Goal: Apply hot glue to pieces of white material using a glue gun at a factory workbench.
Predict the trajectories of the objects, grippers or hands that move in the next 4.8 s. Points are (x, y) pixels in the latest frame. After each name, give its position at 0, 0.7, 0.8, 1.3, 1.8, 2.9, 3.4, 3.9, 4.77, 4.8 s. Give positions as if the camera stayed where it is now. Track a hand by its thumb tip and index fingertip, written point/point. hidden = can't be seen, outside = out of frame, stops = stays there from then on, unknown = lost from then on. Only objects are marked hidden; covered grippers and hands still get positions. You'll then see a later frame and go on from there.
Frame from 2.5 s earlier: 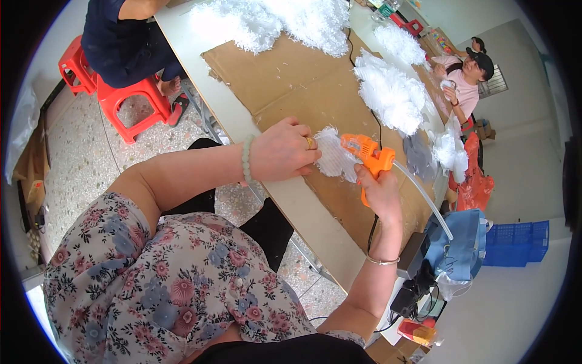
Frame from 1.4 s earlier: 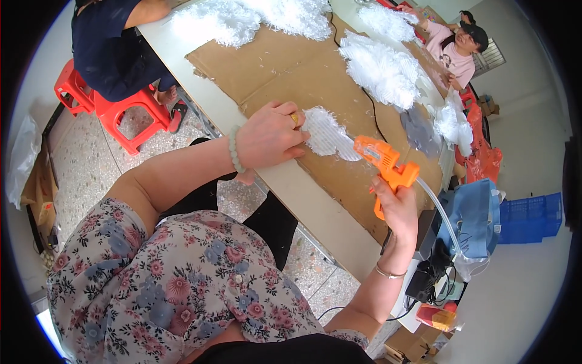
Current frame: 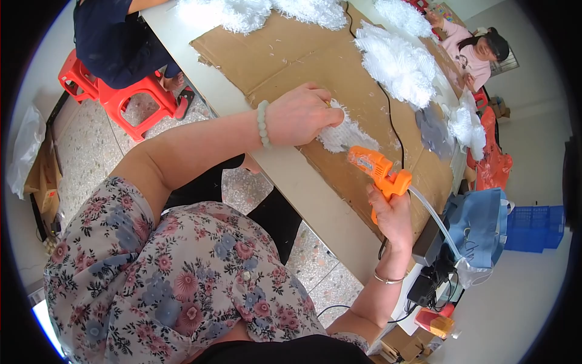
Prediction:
orange hot glue gun: (379, 171) (372, 170) (371, 169) (363, 155) (362, 148) (364, 140) (364, 134) (365, 144) (384, 171) (389, 175)
white fuzzy fabric piece: (346, 134) (345, 134) (344, 133) (339, 128) (330, 124) stops
left hand: (320, 123)/(327, 123) (321, 120)/(325, 123) (320, 120)/(324, 122) (322, 107)/(333, 110) (308, 89)/(318, 85) (314, 95)/(323, 91) (316, 98)/(323, 94) (315, 98)/(324, 92) (309, 114)/(304, 113) (310, 115)/(305, 114)
right hand: (371, 188)/(375, 183) (363, 189)/(368, 184) (362, 189)/(367, 184) (355, 175)/(360, 172) (354, 171)/(358, 167) (355, 160)/(359, 154) (354, 152)/(359, 147) (356, 161)/(360, 157) (370, 191)/(375, 185) (373, 194)/(378, 189)

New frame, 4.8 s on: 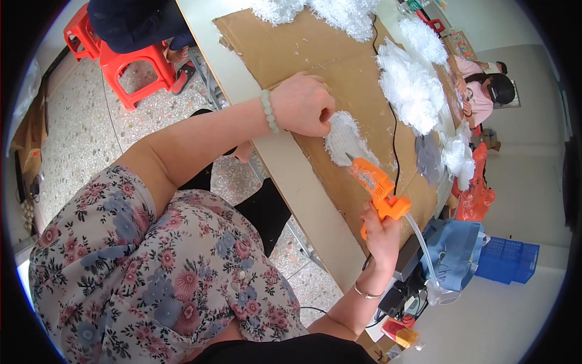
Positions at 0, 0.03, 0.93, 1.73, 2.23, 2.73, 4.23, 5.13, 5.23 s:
orange hot glue gun: (380, 189) (383, 194) (377, 193) (377, 183) (376, 185) (381, 183) (372, 173) (391, 175) (387, 166)
white fuzzy fabric piece: (346, 141) (346, 141) (365, 155) (362, 150) (365, 152) (358, 144) (362, 151) stops
left hand: (320, 122)/(316, 119) (321, 123)/(317, 121) (333, 159)/(335, 153) (333, 137)/(342, 134) (334, 134)/(344, 133) (348, 106)/(347, 105) (352, 97)/(348, 93) (331, 156)/(328, 145) (325, 170)/(328, 157)
right hand: (364, 206)/(369, 200) (366, 210)/(371, 205) (362, 208)/(366, 205) (364, 197)/(368, 194) (363, 197)/(366, 197) (366, 197)/(369, 195) (357, 187)/(359, 185) (373, 186)/(373, 185) (371, 179)/(372, 178)

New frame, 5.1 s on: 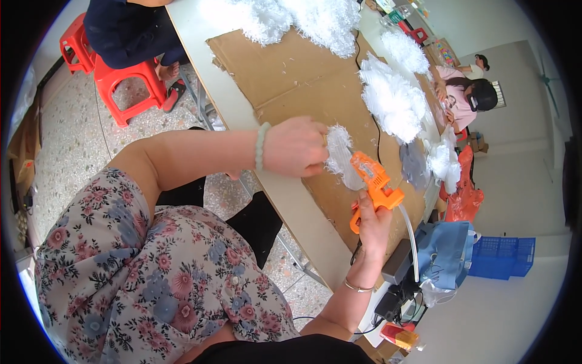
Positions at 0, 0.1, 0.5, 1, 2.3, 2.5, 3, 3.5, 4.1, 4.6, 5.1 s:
orange hot glue gun: (376, 181) (371, 172) (367, 174) (365, 169) (362, 157) (363, 160) (366, 164) (365, 163) (375, 169) (361, 157) (359, 156)
white fuzzy fabric piece: (342, 157) (342, 157) (340, 151) (340, 154) (351, 158) (352, 158) (355, 161) (355, 163) (361, 167) (356, 163) (356, 165)
left hand: (316, 166)/(313, 156) (312, 179)/(314, 167) (312, 187)/(319, 171) (317, 183)/(325, 167) (317, 171)/(330, 155) (317, 170)/(331, 155) (316, 170)/(329, 155) (317, 168)/(326, 154) stops
right hand: (359, 192)/(359, 192) (357, 186)/(357, 185) (354, 185)/(357, 184) (352, 180)/(354, 179) (349, 167)/(349, 168) (351, 171)/(351, 171) (355, 174)/(354, 176) (354, 173)/(354, 174) (363, 177)/(361, 176) (351, 168)/(352, 172) (351, 168)/(350, 169)

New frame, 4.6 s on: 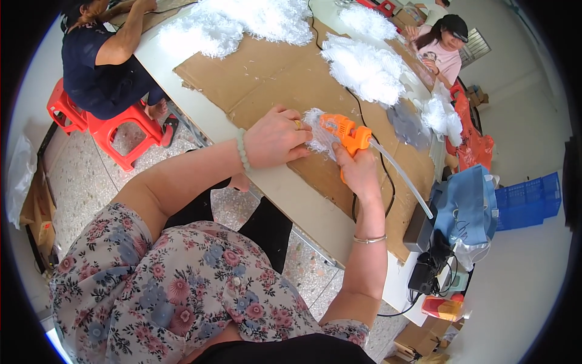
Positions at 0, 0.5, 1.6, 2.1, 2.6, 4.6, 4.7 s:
orange hot glue gun: (346, 133) (343, 133) (365, 152) (374, 161) (384, 170) (372, 151) (372, 149)
white fuzzy fabric piece: (321, 134) (320, 134) (329, 144) (332, 149) (334, 152) (316, 132) (316, 132)
left hand: (303, 153)/(307, 139) (303, 152)/(308, 138) (315, 121)/(326, 124) (318, 127)/(333, 131) (319, 132)/(327, 138) (298, 165)/(313, 142) (297, 168)/(312, 145)
right hand: (339, 146)/(343, 151) (338, 146)/(340, 148) (356, 169)/(361, 166) (367, 177)/(371, 175) (373, 186)/(376, 183) (362, 166)/(364, 165) (361, 164)/(364, 164)

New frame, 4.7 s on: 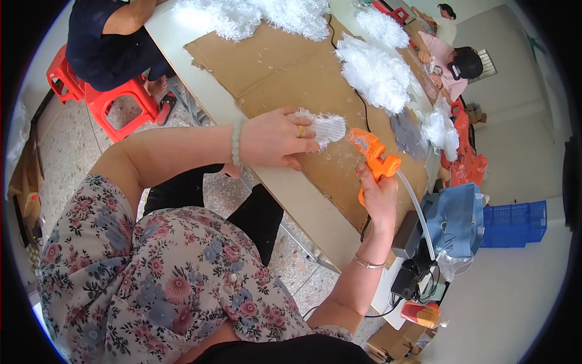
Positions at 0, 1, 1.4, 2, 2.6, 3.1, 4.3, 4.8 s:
orange hot glue gun: (374, 153) (370, 148) (370, 147) (374, 159) (368, 163) (369, 162) (364, 161) (371, 162)
right hand: (362, 167)/(364, 166) (361, 160)/(363, 165) (361, 160)/(363, 166) (364, 172)/(368, 169) (359, 178)/(362, 176) (356, 178)/(360, 175) (355, 176)/(359, 175) (360, 175)/(365, 174)

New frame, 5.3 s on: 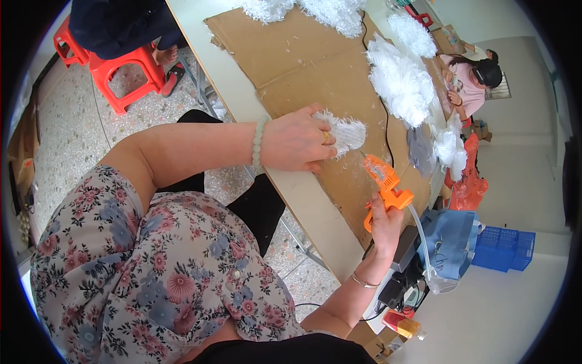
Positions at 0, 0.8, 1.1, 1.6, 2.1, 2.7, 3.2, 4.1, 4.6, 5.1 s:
orange hot glue gun: (387, 182) (390, 174) (382, 175) (389, 175) (381, 168) (381, 170) (390, 173) (377, 158) (378, 158) (384, 163)
right hand: (374, 193)/(377, 189) (375, 181)/(373, 182) (370, 184)/(371, 184) (373, 182)/(371, 184) (367, 176)/(371, 176) (367, 178)/(372, 179) (376, 181)/(374, 184) (367, 169)/(369, 171) (367, 168)/(370, 168) (374, 173)/(376, 174)

